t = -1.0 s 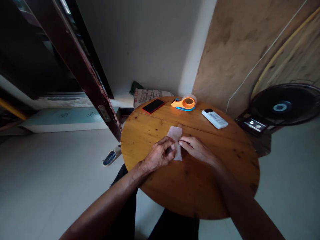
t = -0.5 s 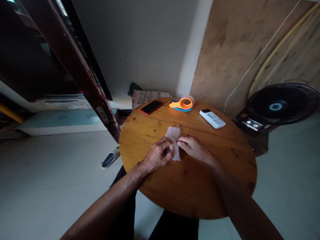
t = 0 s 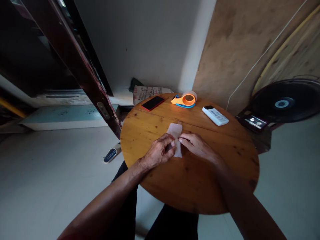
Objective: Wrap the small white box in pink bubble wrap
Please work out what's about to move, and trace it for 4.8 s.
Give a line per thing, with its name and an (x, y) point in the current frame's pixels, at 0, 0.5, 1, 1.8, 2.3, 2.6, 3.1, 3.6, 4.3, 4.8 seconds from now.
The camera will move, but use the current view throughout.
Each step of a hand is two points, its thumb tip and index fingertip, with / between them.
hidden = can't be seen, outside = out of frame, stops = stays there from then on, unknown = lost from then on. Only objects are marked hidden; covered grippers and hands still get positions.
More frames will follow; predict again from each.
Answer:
right hand: (180, 139)/(180, 145) (181, 138)/(177, 136) (188, 138)/(186, 136) (194, 132)/(193, 130) (193, 136)/(193, 134) (193, 135)/(194, 135) (190, 135)/(189, 135) (183, 136)/(175, 129) (181, 138)/(176, 138) (180, 137)/(176, 138)

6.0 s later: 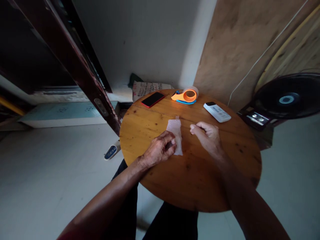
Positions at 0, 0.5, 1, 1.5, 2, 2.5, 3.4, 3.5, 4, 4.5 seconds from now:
small white box in pink bubble wrap: (175, 136) (177, 136) (178, 138) (180, 136) (181, 135) (181, 135) (180, 137) (180, 137) (177, 145) (175, 146)
left hand: (175, 146)/(175, 146) (175, 148)/(176, 147) (176, 150)/(179, 147) (176, 152)/(179, 150) (176, 151)/(183, 145) (177, 151)/(184, 146) (176, 147)/(179, 142) (175, 147)/(176, 140) (174, 147)/(173, 129) (172, 146)/(175, 139)
right hand: (192, 126)/(193, 133) (185, 132)/(183, 130) (182, 131)/(183, 125) (181, 133)/(182, 133) (183, 130)/(184, 132) (179, 134)/(181, 133) (180, 134)/(182, 137) (180, 135)/(182, 139) (180, 145)/(173, 142) (180, 150)/(172, 142)

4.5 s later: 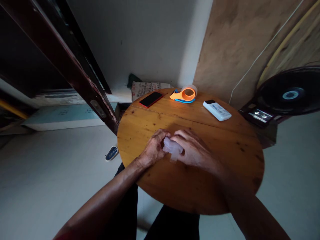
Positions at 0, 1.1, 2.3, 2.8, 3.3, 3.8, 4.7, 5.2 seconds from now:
left hand: (170, 147)/(173, 139) (170, 147)/(173, 138) (173, 143)/(171, 138) (175, 143)/(171, 135) (174, 143)/(167, 137) (173, 143)/(172, 138) (173, 144)/(174, 139) (173, 143)/(170, 132)
right hand: (178, 151)/(169, 143) (175, 145)/(169, 141) (175, 147)/(174, 146) (177, 139)/(177, 144) (178, 136)/(179, 143) (179, 134)/(174, 138) (177, 136)/(173, 140) (174, 154)/(175, 146)

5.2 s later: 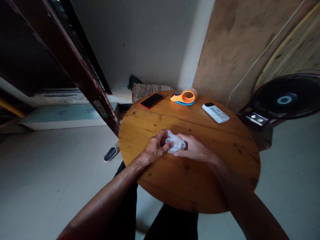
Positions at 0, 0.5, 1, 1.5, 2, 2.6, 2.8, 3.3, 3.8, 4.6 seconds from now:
left hand: (174, 143)/(171, 133) (175, 144)/(173, 137) (175, 143)/(175, 138) (174, 140)/(175, 137) (176, 140)/(176, 138) (176, 141)/(175, 139) (175, 141)/(174, 140) (172, 140)/(173, 135) stops
right hand: (175, 154)/(176, 146) (175, 150)/(174, 144) (175, 147)/(171, 137) (174, 144)/(174, 128) (175, 144)/(173, 127) (178, 137)/(175, 141) (177, 139)/(174, 144) (175, 142)/(173, 141) (174, 146)/(172, 140) (175, 146)/(172, 133)

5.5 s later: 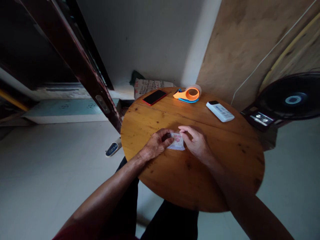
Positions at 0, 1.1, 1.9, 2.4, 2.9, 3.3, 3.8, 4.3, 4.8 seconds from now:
right hand: (183, 133)/(178, 129) (186, 130)/(182, 130) (185, 131)/(183, 126) (184, 131)/(182, 134) (182, 134)/(179, 133) (184, 133)/(181, 136) (186, 133)/(181, 132) (184, 134)/(179, 131) (183, 135)/(177, 131)

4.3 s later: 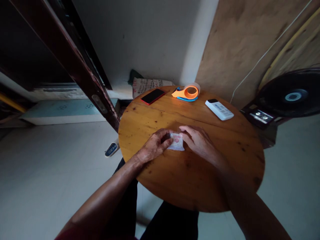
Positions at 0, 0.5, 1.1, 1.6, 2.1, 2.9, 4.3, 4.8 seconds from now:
right hand: (182, 134)/(178, 130) (181, 134)/(175, 130) (181, 135)/(175, 134) (180, 136)/(175, 135) (179, 137)/(174, 136) (180, 137)/(174, 135) (178, 139)/(174, 141) (178, 140)/(175, 145)

